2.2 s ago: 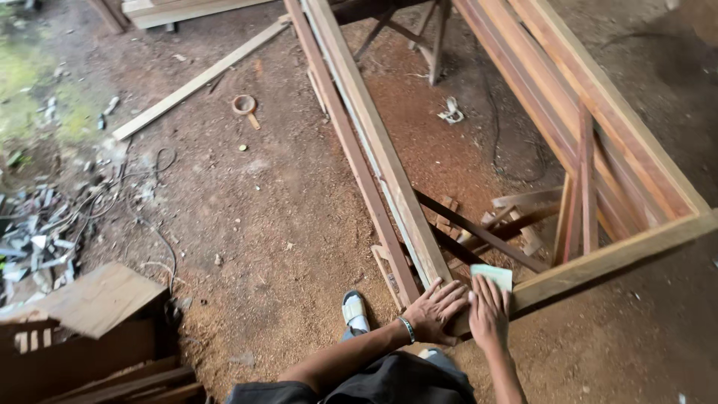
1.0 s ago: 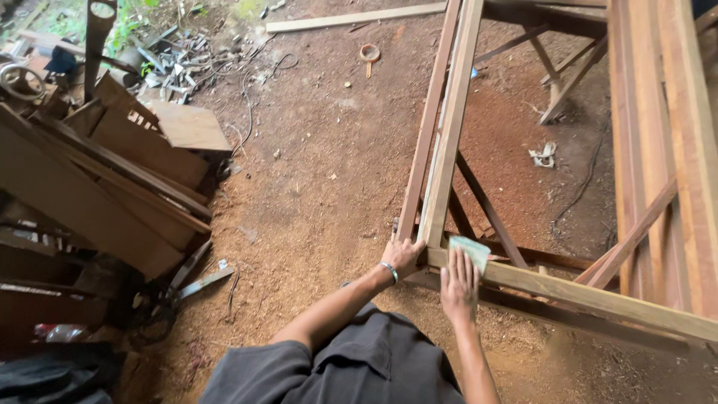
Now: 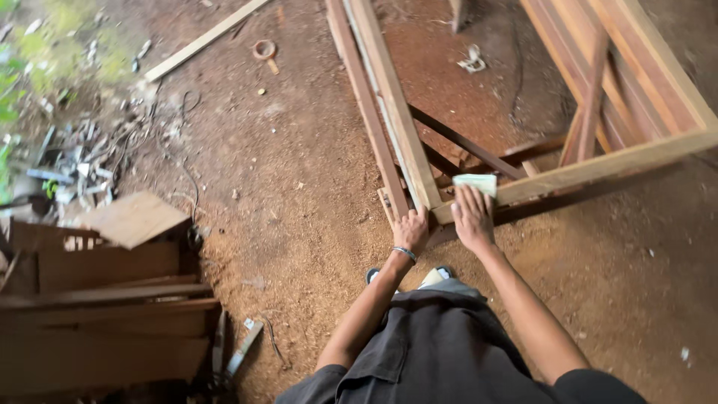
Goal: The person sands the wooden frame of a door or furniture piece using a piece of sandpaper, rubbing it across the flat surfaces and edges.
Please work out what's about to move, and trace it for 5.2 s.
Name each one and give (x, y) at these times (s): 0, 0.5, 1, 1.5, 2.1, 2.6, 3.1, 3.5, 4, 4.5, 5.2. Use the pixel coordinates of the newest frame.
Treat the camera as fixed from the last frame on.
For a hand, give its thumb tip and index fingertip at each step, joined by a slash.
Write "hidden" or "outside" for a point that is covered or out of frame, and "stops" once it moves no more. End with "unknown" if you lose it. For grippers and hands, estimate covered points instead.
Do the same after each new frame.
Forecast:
pale green sandpaper: (475, 186) (473, 197) (523, 190) (565, 173) (556, 168) (564, 168) (558, 178) (572, 171) (616, 156) (638, 149) (626, 156)
left hand: (431, 224)/(421, 206) (429, 243)/(411, 231) (457, 244)/(425, 205) (480, 225)/(457, 202) (493, 218)/(479, 191) (488, 213)/(477, 190) (471, 226)/(458, 198) (543, 220)/(521, 193) (546, 207)/(532, 183) (551, 206)/(538, 185) (553, 210)/(543, 186)
right hand: (455, 204)/(459, 184) (457, 214)/(459, 197) (504, 208)/(506, 188) (547, 186)/(549, 170) (537, 179)/(538, 167) (551, 187)/(550, 168) (549, 196)/(544, 177) (559, 190)/(556, 172) (598, 172)/(598, 154) (625, 169)/(623, 150) (613, 169)/(609, 157)

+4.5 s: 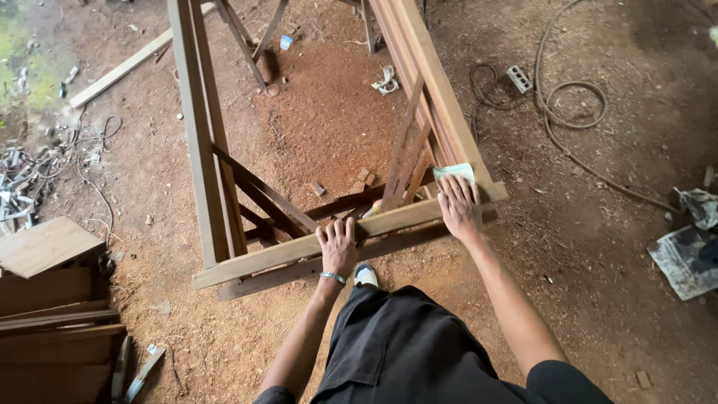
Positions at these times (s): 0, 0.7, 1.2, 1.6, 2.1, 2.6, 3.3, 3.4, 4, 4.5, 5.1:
pale green sandpaper: (454, 176) (445, 183) (453, 185) (456, 188) (467, 189) (477, 175) (493, 185) (499, 183) (498, 156) (501, 147) (425, 165)
left hand: (364, 239)/(349, 219) (364, 244)/(353, 220) (368, 251)/(356, 224) (393, 246)/(372, 217) (433, 231)/(430, 196) (435, 232)/(429, 201) (463, 236)/(442, 209) (461, 235)/(443, 208) (401, 235)/(376, 214) (407, 230)/(377, 208) (340, 348)/(332, 351)
right hand: (441, 197)/(444, 176) (430, 197)/(434, 183) (437, 200)/(438, 187) (457, 210)/(451, 193) (469, 214)/(461, 197) (476, 200)/(466, 183) (477, 212)/(481, 185) (477, 211)/(482, 184) (488, 181)/(482, 161) (491, 170)/(488, 150) (407, 193)/(410, 168)

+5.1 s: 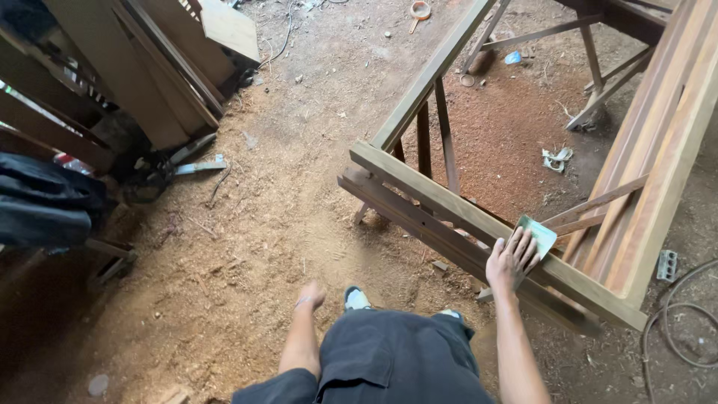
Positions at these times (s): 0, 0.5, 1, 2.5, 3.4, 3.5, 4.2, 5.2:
pale green sandpaper: (536, 236) (476, 187) (436, 165) (384, 154) (370, 141) (365, 145) (357, 152) (345, 150)
left hand: (325, 286)/(317, 282) (331, 193)/(326, 186) (392, 154)/(376, 124) (333, 162)/(355, 137) (387, 106)/(381, 108) (384, 108)/(380, 112) (369, 107)/(375, 114) (374, 106)/(399, 97)
right hand: (499, 239)/(521, 227) (446, 198)/(462, 181) (415, 188)/(426, 166) (354, 158)/(377, 147) (346, 127)/(364, 132) (346, 129)/(363, 137) (346, 130)/(361, 145) (334, 131)/(349, 144)

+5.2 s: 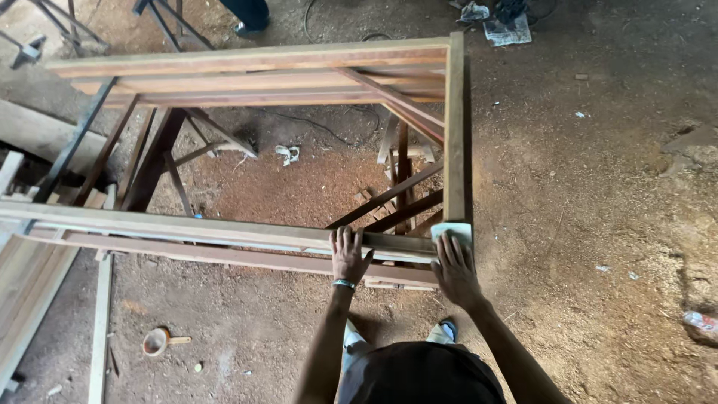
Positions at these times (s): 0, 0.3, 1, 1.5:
pale green sandpaper: (451, 235) (443, 231) (430, 236) (405, 225)
left hand: (374, 250)/(359, 225) (370, 254)/(364, 225) (334, 251)/(328, 224) (337, 249)/(329, 225)
right hand: (433, 263)/(440, 238) (421, 254)/(431, 231) (410, 259)/(416, 235) (385, 247)/(393, 224)

